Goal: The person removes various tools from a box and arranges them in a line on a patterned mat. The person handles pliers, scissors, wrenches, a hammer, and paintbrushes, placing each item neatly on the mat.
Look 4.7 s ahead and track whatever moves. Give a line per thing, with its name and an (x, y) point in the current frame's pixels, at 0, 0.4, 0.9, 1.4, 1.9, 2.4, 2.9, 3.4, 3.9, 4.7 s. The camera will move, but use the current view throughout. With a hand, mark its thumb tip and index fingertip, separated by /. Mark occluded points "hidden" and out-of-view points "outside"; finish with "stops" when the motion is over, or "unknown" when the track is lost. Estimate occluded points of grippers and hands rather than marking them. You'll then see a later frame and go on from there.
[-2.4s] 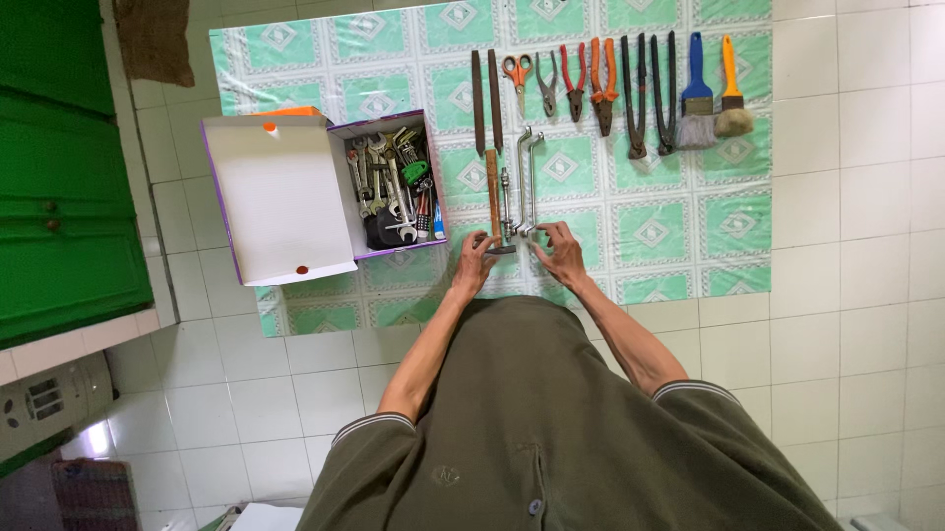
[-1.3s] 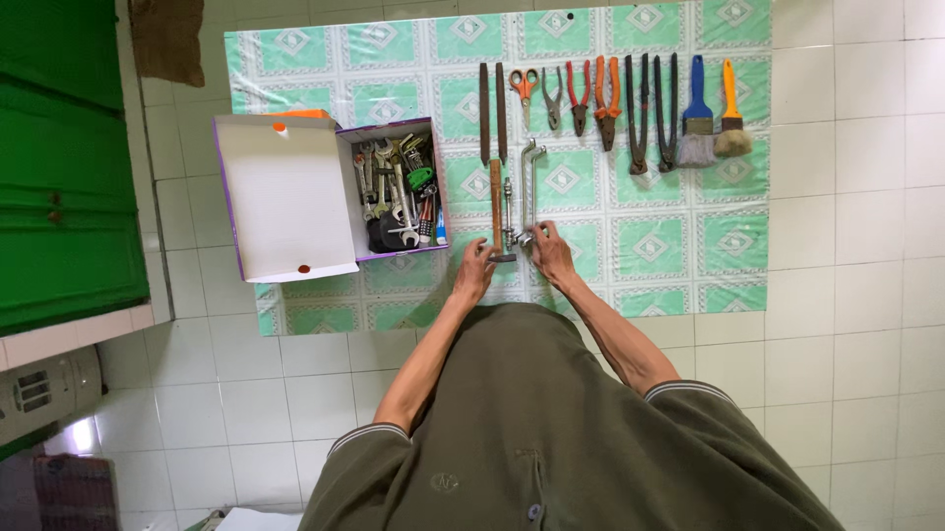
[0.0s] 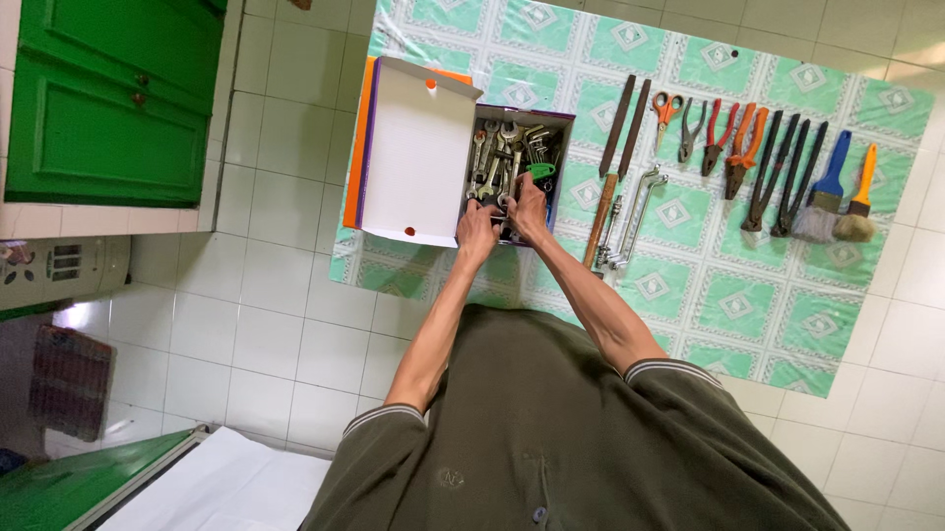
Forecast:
silver combination wrench: (512, 174) (511, 174) (505, 160) (575, 174) (666, 214) (678, 237) (662, 232) (658, 234) (662, 232) (704, 249)
left hand: (497, 224)/(497, 211) (500, 223)/(501, 216) (504, 225)/(500, 220) (504, 220)/(504, 207) (647, 247)/(645, 236) (675, 273)/(666, 262) (651, 292)/(662, 276) (638, 293)/(658, 280) (654, 284)/(651, 274) (707, 286)/(708, 270)
right hand: (507, 195)/(520, 182) (506, 196)/(519, 184) (503, 175)/(513, 171) (568, 185)/(576, 178) (661, 224)/(665, 220) (674, 243)/(680, 238) (659, 241)/(665, 238) (655, 242)/(664, 239) (659, 242)/(664, 239) (743, 240)/(718, 225)

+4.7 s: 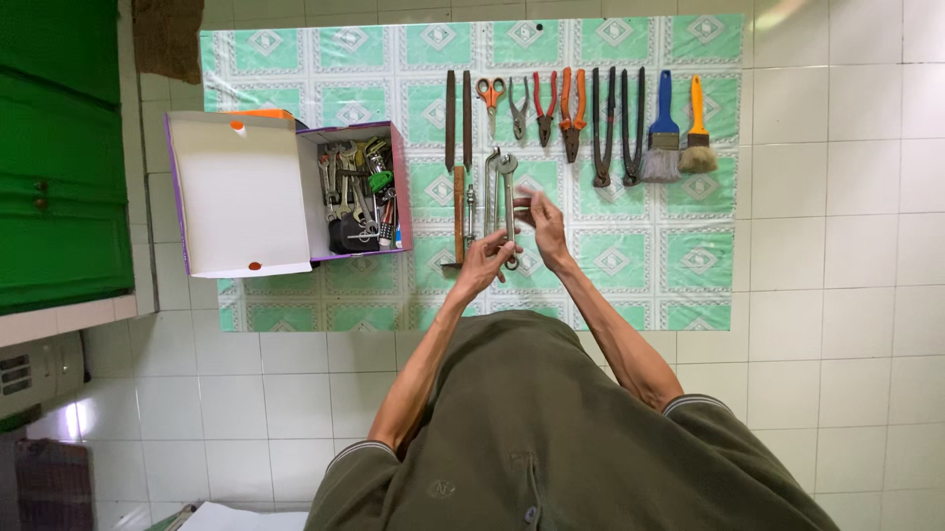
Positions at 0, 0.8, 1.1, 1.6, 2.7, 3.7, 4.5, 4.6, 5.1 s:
left hand: (514, 244)/(519, 229) (509, 244)/(508, 233) (508, 259)/(505, 241) (494, 270)/(493, 255) (489, 267)/(489, 254) (486, 268)/(485, 251) stops
right hand: (535, 192)/(517, 185) (509, 213)/(512, 206) (512, 206)/(515, 201) (510, 203)/(516, 200) (507, 201)/(514, 202) (493, 220)/(500, 222) (486, 212)/(492, 193) (487, 212)/(491, 196) (494, 212)/(505, 208)

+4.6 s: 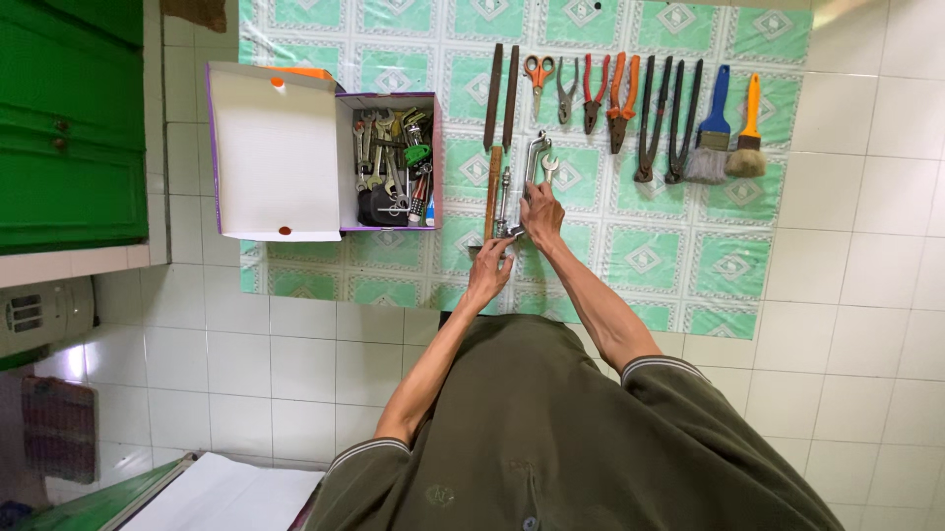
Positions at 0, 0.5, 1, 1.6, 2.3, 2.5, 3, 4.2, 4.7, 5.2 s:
double open-ended wrench: hidden hidden hidden hidden hidden hidden hidden (378, 166) (378, 171) (377, 185)
left hand: (511, 256)/(511, 238) (513, 255)/(513, 237) (515, 257)/(517, 239) (533, 278)/(537, 252) (512, 259)/(521, 242) (452, 237)/(458, 220) (378, 220)/(370, 205) (378, 187)/(373, 183) (380, 192)/(380, 193) (376, 206)/(381, 204)
right hand: (521, 200)/(527, 183) (528, 201)/(541, 197) (529, 204)/(538, 207) (540, 213)/(549, 215) (530, 200)/(538, 196) (494, 189)/(498, 183) (403, 179)/(403, 170) (391, 199)/(386, 187) (379, 189)/(387, 176) (378, 200)/(389, 188)

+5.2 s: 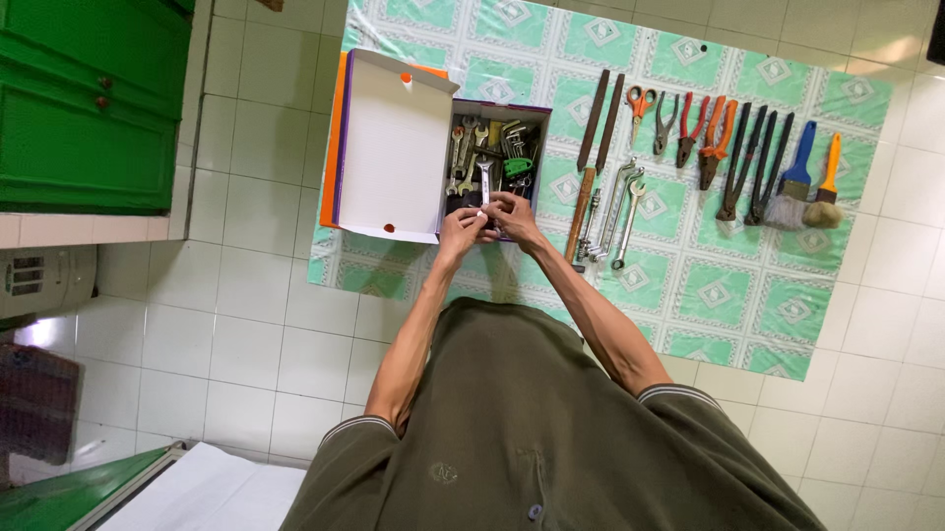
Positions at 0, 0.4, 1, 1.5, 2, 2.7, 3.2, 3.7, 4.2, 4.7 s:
double open-ended wrench: (484, 192) (501, 184) (578, 205) (634, 217) (650, 238) (663, 222) (655, 243) (659, 214) (654, 213) (652, 233)
left hand: (484, 213)/(484, 211) (497, 226)/(497, 216) (546, 241)/(560, 229) (612, 256)/(614, 241) (646, 264)/(646, 259) (639, 283)/(633, 265) stops
right hand: (484, 207)/(490, 196) (503, 203)/(502, 196) (583, 202)/(582, 196) (651, 215)/(637, 212) (652, 239)/(648, 234) (660, 218)/(664, 213) (651, 242)/(657, 238) (658, 211)/(664, 209) (651, 214)/(658, 216) (647, 236)/(655, 240)

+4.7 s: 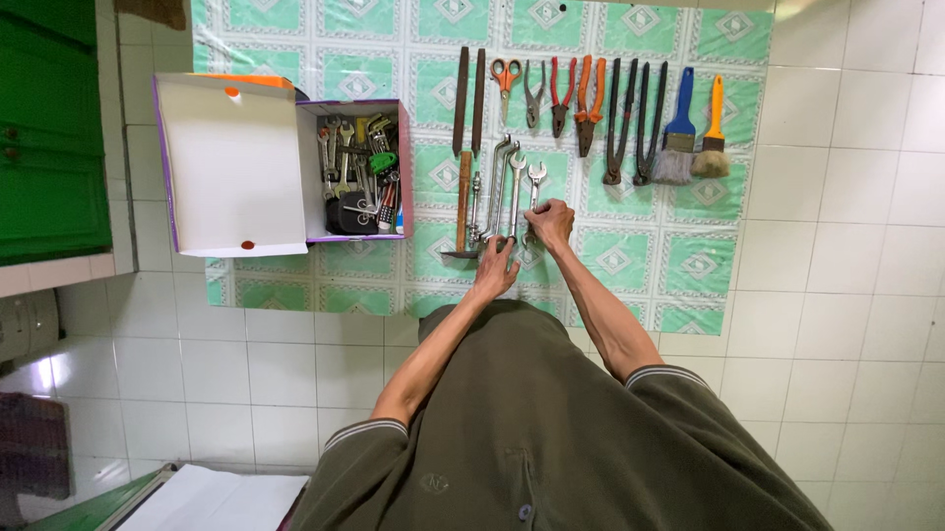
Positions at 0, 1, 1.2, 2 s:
left hand: (518, 262)/(511, 237) (508, 267)/(520, 238) (506, 270)/(514, 240) (507, 244)/(508, 244)

